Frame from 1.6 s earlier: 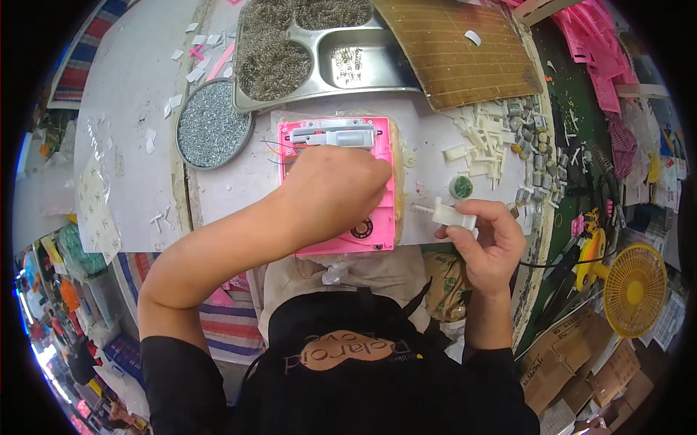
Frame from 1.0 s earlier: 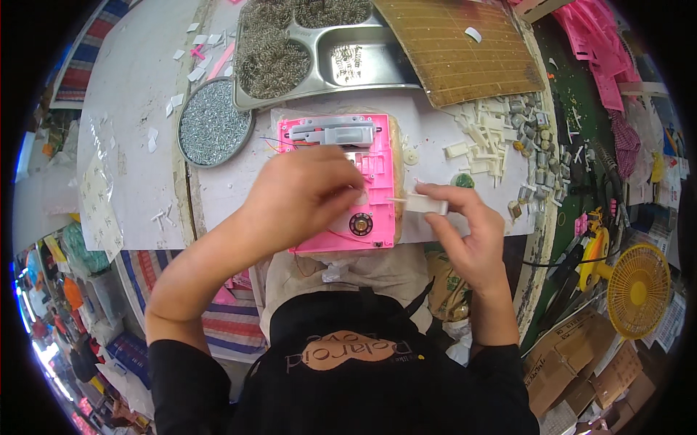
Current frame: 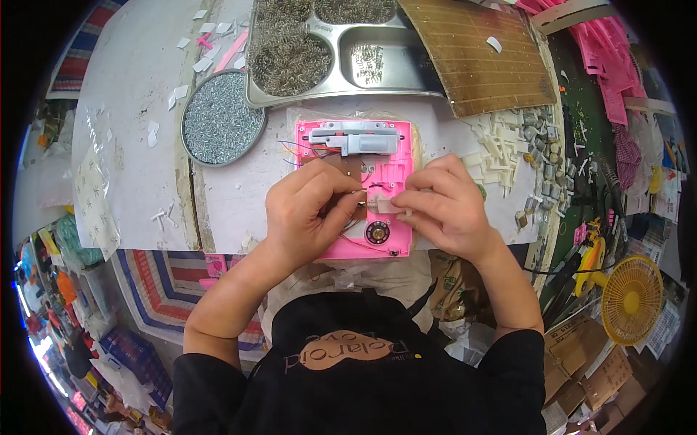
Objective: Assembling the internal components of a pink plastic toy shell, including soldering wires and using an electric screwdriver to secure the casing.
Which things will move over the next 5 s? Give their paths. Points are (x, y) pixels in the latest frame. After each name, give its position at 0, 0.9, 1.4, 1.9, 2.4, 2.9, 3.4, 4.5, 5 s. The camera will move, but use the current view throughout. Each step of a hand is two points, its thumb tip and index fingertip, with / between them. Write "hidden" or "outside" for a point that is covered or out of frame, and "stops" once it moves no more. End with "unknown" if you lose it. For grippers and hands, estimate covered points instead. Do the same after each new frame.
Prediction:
pink plastic toy shell: (354, 189) (372, 189) (397, 203) stops
small metal motor: hidden (531, 157) (473, 227) (500, 240) (501, 250) (510, 217) (472, 189) (407, 249) (396, 262)
left hand: (356, 193)/(353, 189) (360, 211)/(372, 189) (473, 243)/(461, 228) (524, 77)/(520, 69) (523, 71)/(516, 63) (531, 73)/(524, 67) (472, 196)/(483, 188) (389, 261)/(388, 250) (381, 262)/(382, 253)
right hand: (402, 217)/(398, 199) (526, 161)/(534, 145) (481, 251)/(499, 224) (499, 260)/(507, 252) (496, 269)/(506, 263) (503, 233)/(521, 196) (482, 200)/(472, 174) (402, 267)/(406, 224) (404, 275)/(401, 258)

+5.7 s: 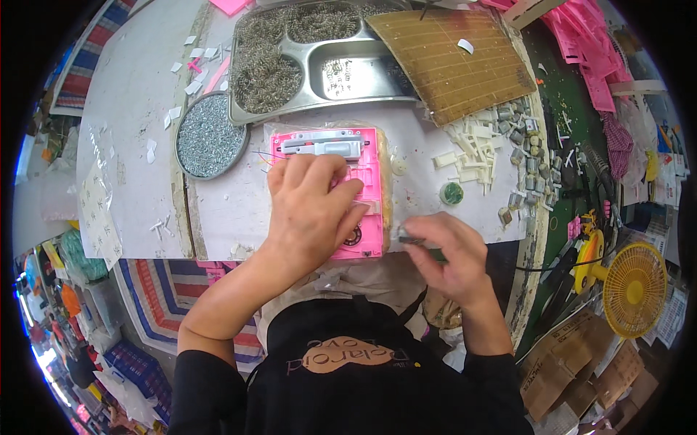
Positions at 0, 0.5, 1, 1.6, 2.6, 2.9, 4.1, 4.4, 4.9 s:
small metal motor: (409, 236) (364, 188) (365, 182) hidden hidden (360, 178) stops
black soldering iron: (610, 190) (610, 190) (610, 190) (610, 190) (610, 190) (610, 190) (611, 201) (616, 204) (448, 216)
left hand: (356, 208)/(357, 188) (321, 234)/(328, 216) (305, 206)/(304, 198) (292, 204)/(290, 198) (302, 208)/(300, 186) (341, 191)/(346, 180) (341, 216)/(350, 201) (340, 221)/(346, 207) (349, 186)/(351, 176)
right hand: (404, 246)/(408, 225) (371, 200)/(369, 180) (371, 191)/(372, 172) (336, 186)/(321, 170) (348, 191)/(338, 183) (362, 194)/(364, 185) (621, 234)/(614, 239) (619, 273)/(620, 253) (447, 244)/(458, 224)

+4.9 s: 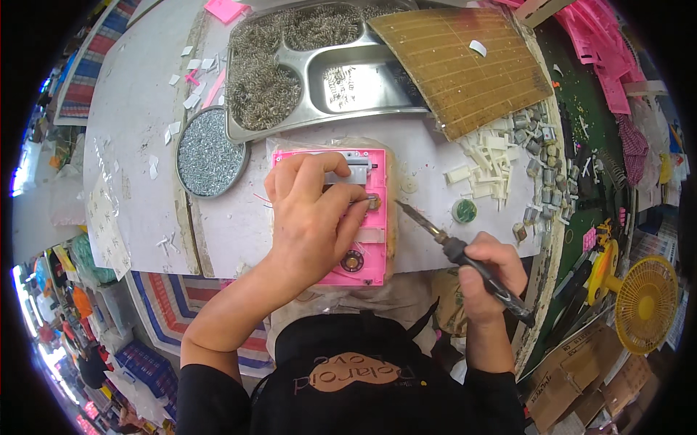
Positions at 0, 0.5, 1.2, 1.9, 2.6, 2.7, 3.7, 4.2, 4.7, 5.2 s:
black soldering iron: (457, 252) (440, 247) (435, 248) (437, 250) (449, 251) (449, 251) (434, 260) (439, 262) (445, 261) (450, 260)
left hand: (355, 205)/(357, 196) (356, 205)/(358, 196) (356, 205)/(358, 194) (356, 206)/(357, 195) (356, 209)/(358, 198) (355, 210)/(357, 198) (355, 218)/(358, 209) (357, 217)/(360, 210) (355, 217)/(359, 209) (355, 219)/(358, 201)
right hand: (458, 269)/(469, 247) (436, 263)/(448, 245) (431, 264)/(444, 246) (434, 267)/(448, 250) (441, 268)/(456, 249) (441, 268)/(457, 250) (426, 272)/(439, 257) (433, 271)/(444, 263) unknown

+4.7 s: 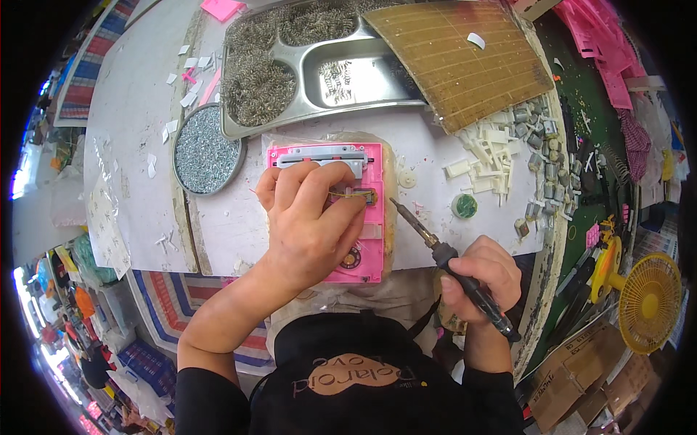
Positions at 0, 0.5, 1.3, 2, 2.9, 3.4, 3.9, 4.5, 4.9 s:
black soldering iron: (443, 257) (447, 255) (464, 244) (338, 123) (355, 184) (424, 211) (393, 238) (396, 235) (395, 229)
left hand: (352, 213)/(356, 205) (352, 215)/(355, 196) (287, 208)/(286, 191) (316, 179)/(312, 174) (317, 193)/(311, 186) (323, 192)/(314, 189) stops

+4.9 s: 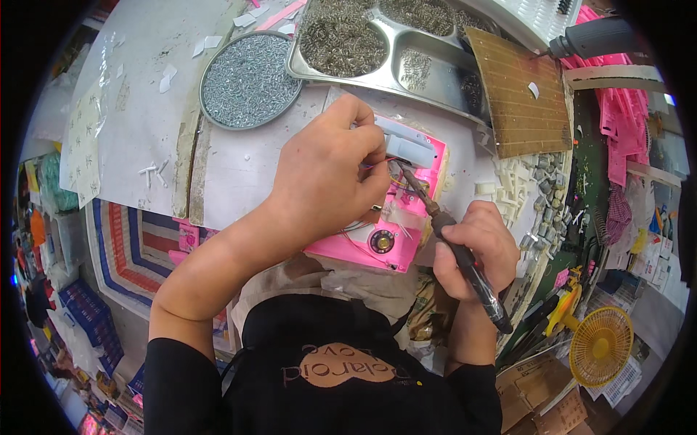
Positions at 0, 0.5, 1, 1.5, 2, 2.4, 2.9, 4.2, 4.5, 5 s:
black soldering iron: (445, 226) (442, 223) (442, 222) (444, 230) (455, 234) (450, 230) (447, 227) (442, 230) (444, 237) (452, 240)
right hand: (439, 239)/(448, 229) (436, 234)/(445, 222) (436, 232)/(444, 221) (436, 241)/(453, 226) (447, 246)/(464, 235) (439, 241)/(457, 230) (435, 238)/(452, 227) (430, 238)/(441, 233) (431, 246)/(443, 242) (438, 247)/(455, 242)

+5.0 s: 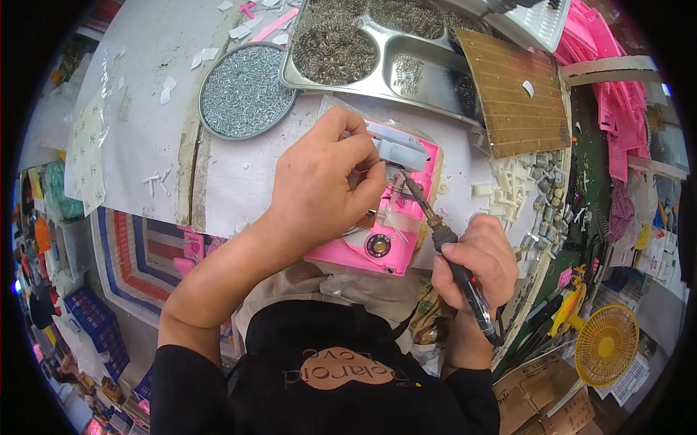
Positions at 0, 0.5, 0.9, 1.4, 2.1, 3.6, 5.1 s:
black soldering iron: (446, 241) (449, 241) (488, 243) (491, 239) (444, 278) (465, 275) (444, 274)
right hand: (434, 249)/(448, 243) (437, 250)/(452, 244) (472, 256)/(495, 248) (475, 263)/(496, 247) (441, 288)/(447, 277) (465, 288)/(474, 273) (444, 286)/(450, 274)

